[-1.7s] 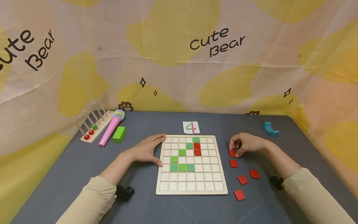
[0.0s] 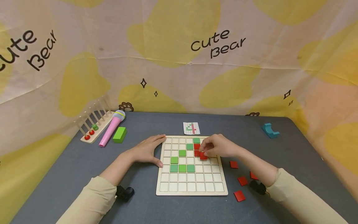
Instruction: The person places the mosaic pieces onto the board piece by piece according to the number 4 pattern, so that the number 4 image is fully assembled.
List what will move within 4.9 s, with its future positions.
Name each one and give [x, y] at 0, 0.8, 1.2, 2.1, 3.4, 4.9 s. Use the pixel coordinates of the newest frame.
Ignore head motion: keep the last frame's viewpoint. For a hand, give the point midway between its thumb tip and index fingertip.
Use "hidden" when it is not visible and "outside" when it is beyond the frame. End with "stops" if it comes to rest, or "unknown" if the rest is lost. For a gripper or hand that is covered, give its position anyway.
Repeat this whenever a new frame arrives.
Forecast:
red square mosaic tile: [204, 156] [199, 160] stops
red square mosaic tile: [234, 165] [234, 165] [234, 165] [234, 165] [234, 164] [219, 158]
right hand: [201, 154] [198, 159] [197, 159] [214, 153] [231, 165] [217, 159]

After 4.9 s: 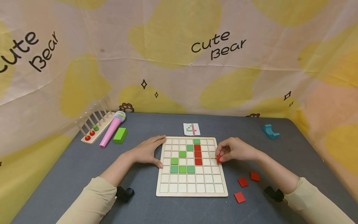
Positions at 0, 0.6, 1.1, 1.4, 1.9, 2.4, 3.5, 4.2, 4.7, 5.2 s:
red square mosaic tile: [219, 159] [208, 162] [202, 166] [201, 167] stops
red square mosaic tile: [243, 182] [243, 182] [243, 182] [243, 182] [243, 182] [243, 182] [243, 182] [243, 182] [240, 181] [236, 173]
right hand: [217, 160] [205, 162] [200, 165] [199, 166] [198, 168] [200, 165] [231, 171] [241, 182] [238, 182] [234, 174]

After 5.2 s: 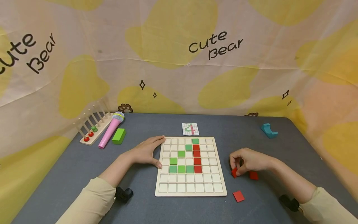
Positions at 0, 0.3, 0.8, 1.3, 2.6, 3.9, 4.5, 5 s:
red square mosaic tile: [234, 172] [230, 167] [220, 165] [206, 168] [199, 178] stops
right hand: [233, 173] [228, 168] [216, 165] [204, 167] [197, 177] [221, 170] [232, 190] [233, 195]

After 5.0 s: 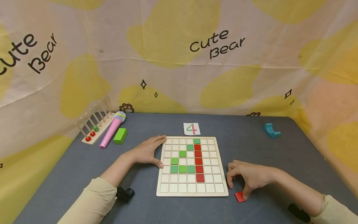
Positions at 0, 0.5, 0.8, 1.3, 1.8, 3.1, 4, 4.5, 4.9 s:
red square mosaic tile: [241, 197] [240, 195] [239, 193] [232, 176] [221, 170] [201, 185] stops
right hand: [235, 196] [235, 194] [235, 195] [230, 178] [217, 170] [199, 184] [200, 188] [200, 184] [213, 164]

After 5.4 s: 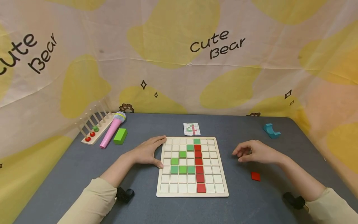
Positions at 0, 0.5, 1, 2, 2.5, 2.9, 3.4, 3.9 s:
red square mosaic tile: [256, 177] [256, 177] [256, 177] [251, 168] [235, 163] [223, 158] [211, 164] [208, 169]
right hand: [235, 159] [252, 173] [255, 177] [249, 169] [232, 163] [219, 159] [207, 162] [205, 166]

